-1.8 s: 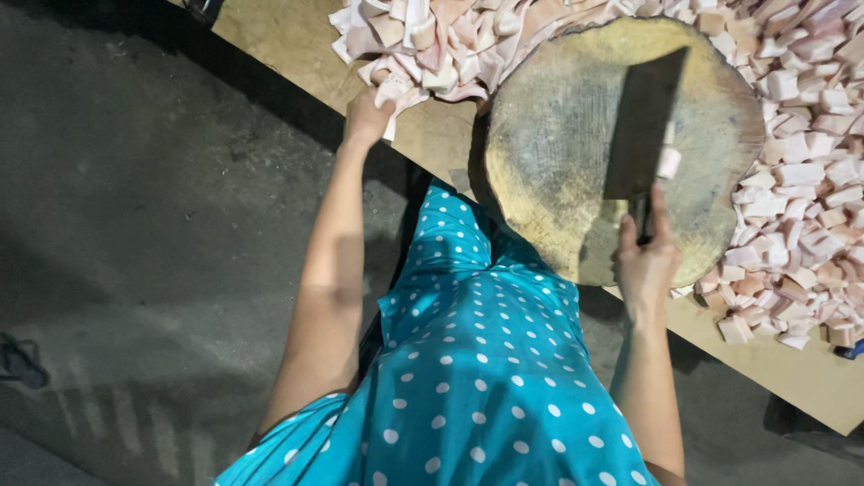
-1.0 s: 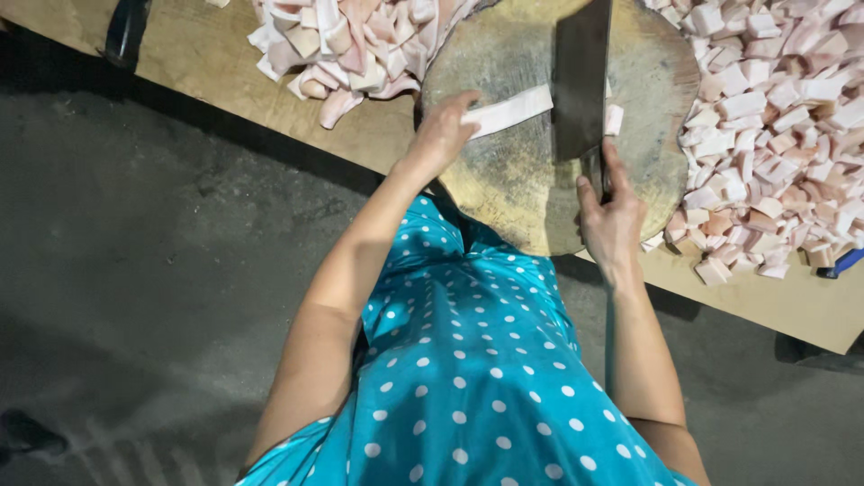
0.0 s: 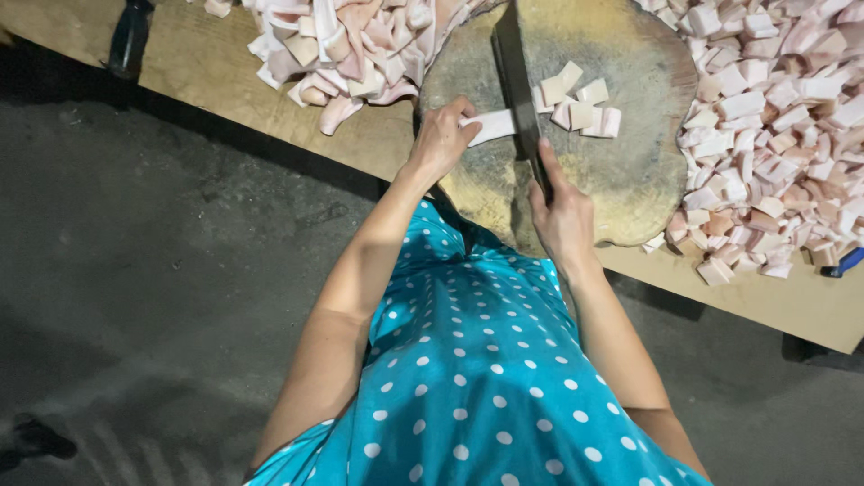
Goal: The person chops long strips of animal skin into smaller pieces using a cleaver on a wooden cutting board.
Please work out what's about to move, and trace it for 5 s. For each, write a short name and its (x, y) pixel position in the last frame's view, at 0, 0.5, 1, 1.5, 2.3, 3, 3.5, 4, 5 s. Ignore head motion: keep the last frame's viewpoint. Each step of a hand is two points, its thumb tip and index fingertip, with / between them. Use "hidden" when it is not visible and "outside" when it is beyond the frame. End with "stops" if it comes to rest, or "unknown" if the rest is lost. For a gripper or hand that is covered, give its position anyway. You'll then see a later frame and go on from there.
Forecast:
steel cleaver: (518, 84) (562, 76) (600, 82) (545, 92) (580, 108) (585, 107) (540, 96) (617, 77) (533, 99)
white strip of animal skin: (489, 126) (501, 132) (500, 136) (489, 144) hidden hidden hidden hidden hidden
red-streaked strip of animal skin: (339, 112) (339, 112) (339, 112) (339, 112) (363, 113) (518, 126) (506, 132) (516, 123) (477, 138)
left hand: (477, 127)/(470, 116) (487, 131)/(482, 120) (483, 125)/(482, 117) (479, 142)/(478, 128) (353, 116)/(353, 123) (498, 136)/(487, 127) (489, 137)/(483, 128) (490, 137)/(483, 133) (461, 148)/(456, 141)
right hand: (543, 179)/(557, 140) (562, 182)/(595, 151) (581, 191)/(621, 151) (548, 190)/(568, 144) (580, 202)/(607, 164) (578, 199)/(611, 157) (548, 186)/(567, 144) (589, 176)/(630, 144) (551, 194)/(570, 146)

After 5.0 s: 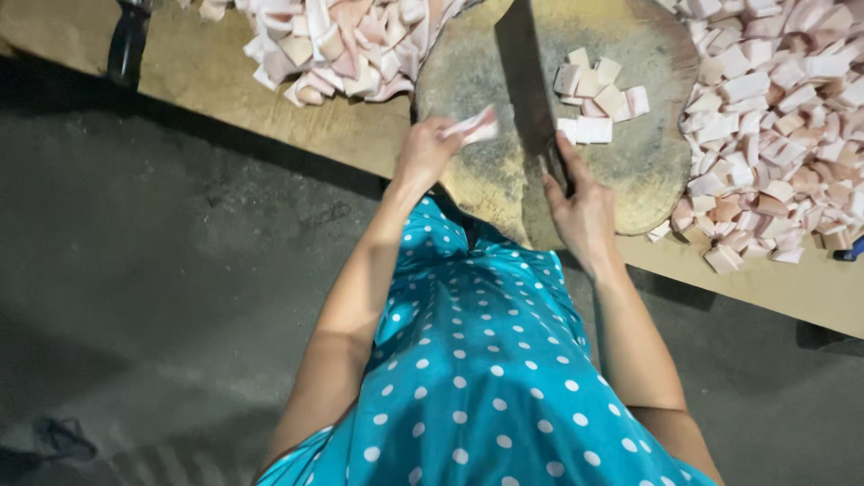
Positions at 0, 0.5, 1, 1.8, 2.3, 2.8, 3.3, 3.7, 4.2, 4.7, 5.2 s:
steel cleaver: (527, 84) (502, 87) (599, 77) (500, 75) (586, 83) (593, 85) (574, 68) (580, 65) (515, 82) (460, 99) (589, 83)
red-streaked strip of animal skin: (473, 127) (492, 119) (500, 123) hidden hidden hidden hidden hidden hidden hidden hidden
narrow white strip of animal skin: hidden hidden hidden hidden (307, 4) (520, 118) (511, 121) (504, 124) (491, 127) (488, 118) hidden
left hand: (457, 137)/(451, 131) (486, 119)/(476, 113) (468, 113)/(462, 97) (406, 94)/(396, 70) (326, 17)/(325, 29) (487, 125)/(504, 113) (480, 133)/(477, 117) (484, 126)/(480, 118) (484, 124)/(481, 119) (297, 29)/(290, 18) (322, 21)/(317, 15)
right hand: (547, 181)/(566, 131) (535, 194)/(541, 145) (572, 187)/(610, 155) (531, 199)/(551, 152) (585, 187)/(615, 149) (585, 189)/(616, 146) (568, 169)/(600, 137) (579, 163)/(610, 118) (541, 183)/(555, 140) (499, 201)/(504, 155) (586, 184)/(616, 140)

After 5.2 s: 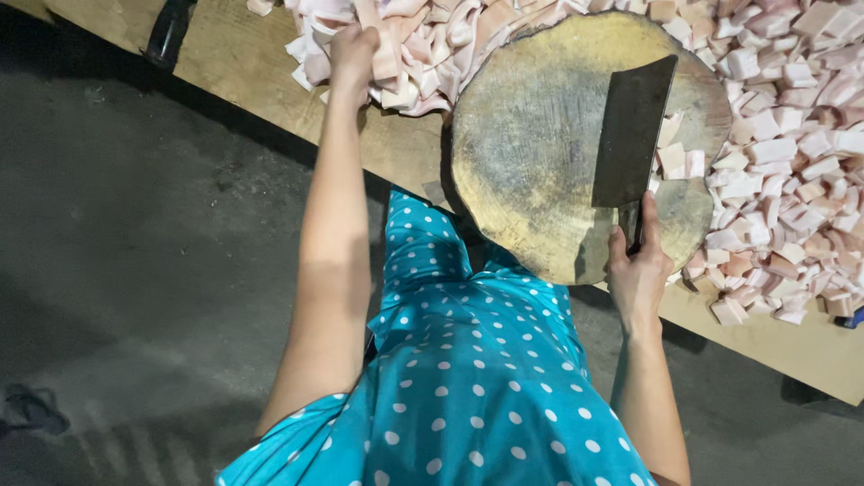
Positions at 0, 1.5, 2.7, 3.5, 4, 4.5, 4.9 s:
steel cleaver: (632, 135) (648, 112) (595, 116) (628, 139) (637, 139) (698, 128) (630, 121)
pale strip of animal skin: (377, 38) (534, 147) (520, 159) hidden hidden hidden hidden
pink strip of animal skin: hidden hidden hidden (415, 59) (545, 155) (541, 155) (535, 154)
left hand: (370, 35)/(365, 29) (510, 153)/(505, 144) (484, 129)/(490, 120) (413, 64)/(418, 46) (487, 163)/(491, 134) (487, 157)/(489, 147) (488, 162)/(491, 157)
right hand: (616, 232)/(651, 194) (623, 212)/(671, 175) (586, 227)/(616, 186) (620, 231)/(652, 194) (619, 243)/(658, 194) (652, 227)/(702, 200) (620, 210)/(650, 171)

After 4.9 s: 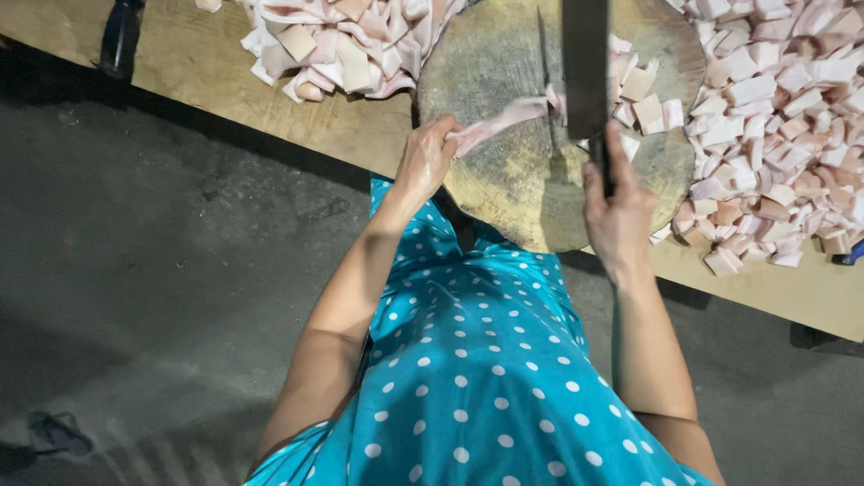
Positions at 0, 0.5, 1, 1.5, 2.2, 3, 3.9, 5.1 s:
steel cleaver: (586, 73) (536, 72) (593, 67) (649, 77) (606, 75) (525, 78) (492, 90) (598, 93)
pink strip of animal skin: (499, 121) (481, 117) (494, 120) (496, 136) (497, 133) (490, 133) (478, 137) hidden
left hand: (453, 136)/(456, 130) (433, 127)/(437, 115) (451, 126)/(457, 115) (453, 139)/(460, 131) (460, 132)/(468, 121) (470, 131)/(468, 121) (471, 130)/(471, 124) outside
right hand: (588, 168)/(612, 124) (552, 164)/(568, 120) (578, 166)/(613, 134) (623, 177)/(663, 135) (596, 182)/(628, 138) (538, 186)/(557, 145) (524, 183)/(538, 136) (594, 192)/(625, 153)

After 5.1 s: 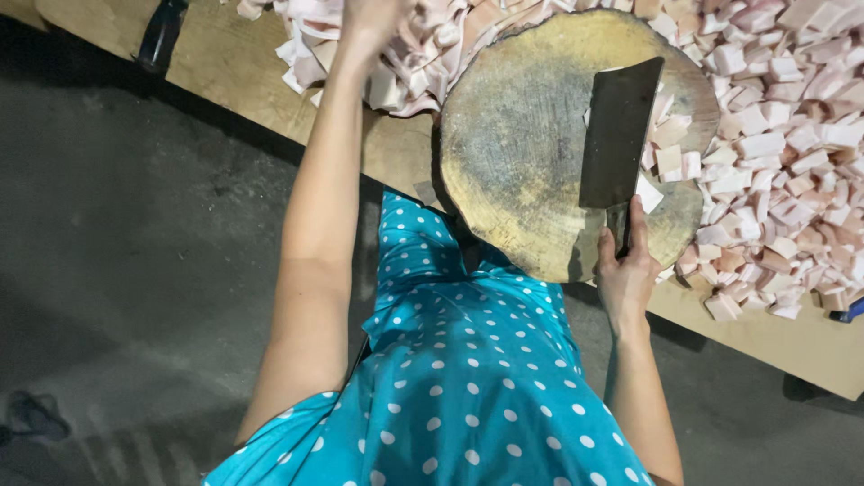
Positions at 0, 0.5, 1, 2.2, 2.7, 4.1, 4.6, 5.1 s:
steel cleaver: (618, 138) (623, 140) (626, 147) (602, 142) (549, 131) (542, 116) (601, 110) (648, 111)
long twisted strip of animal skin: (402, 20) (516, 131) (515, 144) (493, 152) (497, 132) (492, 151) (516, 147) (518, 149)
left hand: (434, 14)/(422, 2) (506, 116)/(519, 103) (517, 149)/(518, 132) (441, 110)/(422, 95) (489, 116)/(485, 103) (459, 154)/(454, 148) (486, 153)/(484, 144) (495, 154)/(496, 145)
right hand: (606, 231)/(640, 196) (609, 237)/(644, 202) (607, 248)/(647, 203) (590, 255)/(618, 215) (558, 235)/(576, 189) (556, 208)/(572, 165) (587, 207)/(621, 177) (610, 209)/(652, 175)

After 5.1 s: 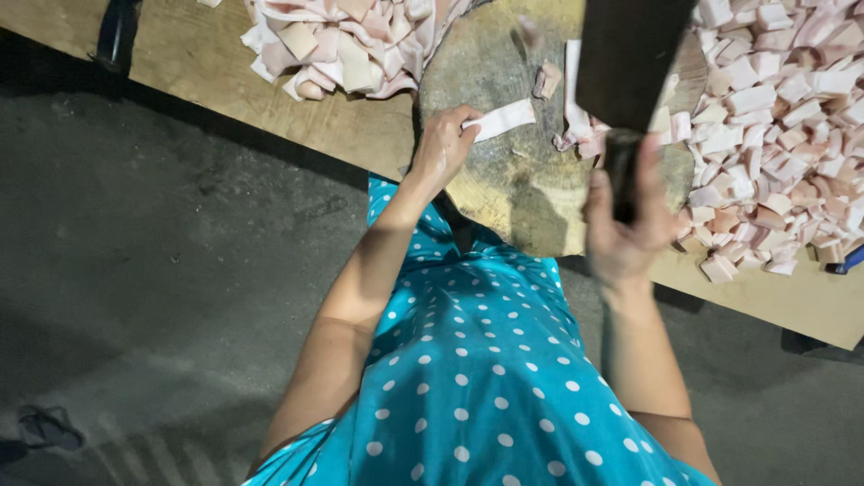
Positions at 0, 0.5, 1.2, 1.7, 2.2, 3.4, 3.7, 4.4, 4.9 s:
steel cleaver: (629, 68) (588, 73) (701, 95) (678, 128) (503, 139) (634, 66) (519, 92) (510, 87) (642, 77)
short white strip of animal skin: (574, 92) (574, 92) (574, 92) (600, 92) hidden (494, 115) (474, 128) (480, 117) (539, 128)
left hand: (477, 127)/(477, 118) (478, 126)/(481, 109) (562, 55)/(557, 37) (589, 67)/(598, 36) unknown
right hand: (595, 176)/(637, 136) (582, 190)/(614, 148) (649, 211)/(708, 174) (646, 221)/(676, 198) (523, 212)/(540, 167) (599, 177)/(640, 131) (544, 193)/(554, 148) (537, 198)/(548, 151) (623, 181)/(670, 137)

